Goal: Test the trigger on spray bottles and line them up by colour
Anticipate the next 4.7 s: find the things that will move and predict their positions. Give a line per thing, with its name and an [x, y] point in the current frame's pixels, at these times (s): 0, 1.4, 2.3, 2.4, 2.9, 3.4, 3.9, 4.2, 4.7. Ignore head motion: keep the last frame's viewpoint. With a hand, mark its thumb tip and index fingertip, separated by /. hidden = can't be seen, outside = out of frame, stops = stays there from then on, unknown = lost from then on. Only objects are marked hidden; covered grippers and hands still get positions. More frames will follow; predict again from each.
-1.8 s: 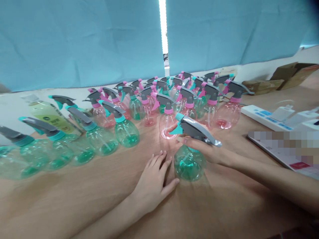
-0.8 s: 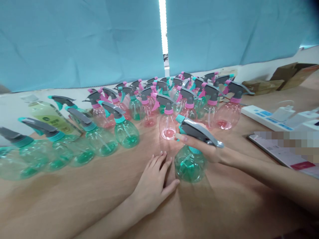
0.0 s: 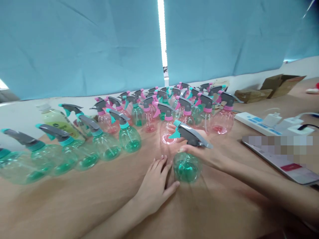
green spray bottle: [187, 158] [149, 136] [149, 131] stops
pink spray bottle: [167, 128] [167, 128] [167, 130] [167, 129] [180, 154] [215, 169] [202, 159] [198, 151] [196, 147]
left hand: [178, 183]/[173, 165] [146, 172]/[147, 163] [147, 171]/[147, 162] [150, 174]/[152, 165] [173, 176]/[162, 153] unknown
right hand: [175, 145]/[178, 145] [143, 137]/[151, 124] [166, 129]/[174, 116] [164, 129]/[171, 116] [175, 156]/[184, 143] [196, 154]/[194, 139] [188, 140]/[189, 138] [180, 133]/[183, 135] [180, 131]/[186, 135]

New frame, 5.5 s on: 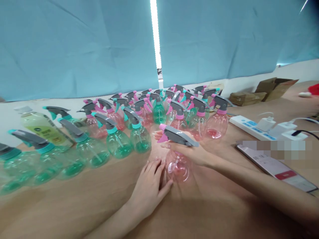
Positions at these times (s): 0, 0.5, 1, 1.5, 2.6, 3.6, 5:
right hand: [164, 145]/[165, 145] [165, 146]/[159, 140] [167, 146]/[160, 141] [164, 140]/[163, 143] [167, 141]/[163, 139] stops

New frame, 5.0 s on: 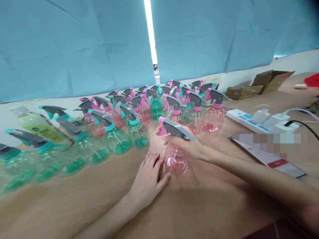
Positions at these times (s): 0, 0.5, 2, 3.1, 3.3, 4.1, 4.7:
right hand: [164, 139]/[158, 132] [163, 139]/[169, 138] [164, 138]/[157, 127] [164, 138]/[161, 136] [163, 138]/[165, 138] [163, 138]/[161, 132] [164, 138]/[159, 128]

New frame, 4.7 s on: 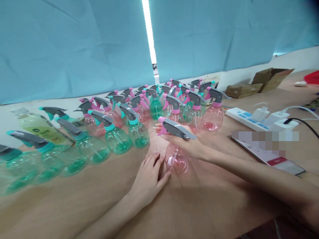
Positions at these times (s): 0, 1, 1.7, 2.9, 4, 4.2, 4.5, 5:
pink spray bottle: [177, 155] [177, 154] [177, 155] [173, 156] [167, 138] [160, 135] [157, 132] [157, 127]
right hand: [163, 137]/[158, 128] [163, 138]/[157, 127] [163, 137]/[165, 136] [161, 134]/[164, 137] [168, 141]/[171, 129] [161, 136]/[164, 125] [156, 130]/[160, 122] [166, 127]/[169, 119]

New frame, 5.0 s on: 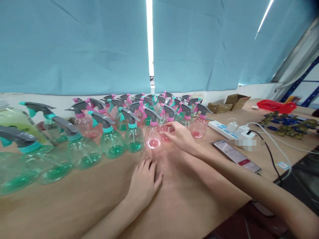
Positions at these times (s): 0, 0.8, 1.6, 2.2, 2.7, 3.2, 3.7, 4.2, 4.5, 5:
pink spray bottle: [168, 129] [173, 131] [176, 171] [177, 164] [172, 154] [172, 153] [172, 153] [171, 154] stops
left hand: [160, 172]/[157, 164] [159, 169]/[156, 161] [176, 189]/[168, 160] [174, 182]/[166, 161] [164, 178]/[158, 165] [163, 177]/[157, 166] [163, 177]/[158, 166] stops
right hand: [163, 132]/[165, 126] [169, 130]/[175, 127] [171, 173]/[167, 154] [165, 147]/[163, 145] [160, 139]/[172, 141] [161, 137]/[170, 142] [160, 140]/[158, 140] stops

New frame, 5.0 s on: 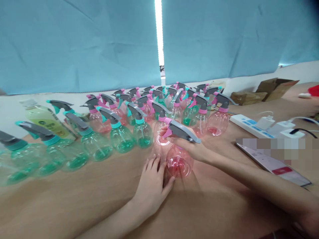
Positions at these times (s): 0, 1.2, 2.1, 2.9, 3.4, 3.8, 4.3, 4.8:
right hand: [170, 140]/[166, 138] [170, 140]/[172, 139] [168, 139]/[171, 139] [169, 139]/[170, 138] [169, 139]/[168, 138] [168, 137]/[170, 139] [168, 137]/[173, 139] [169, 138]/[175, 140]

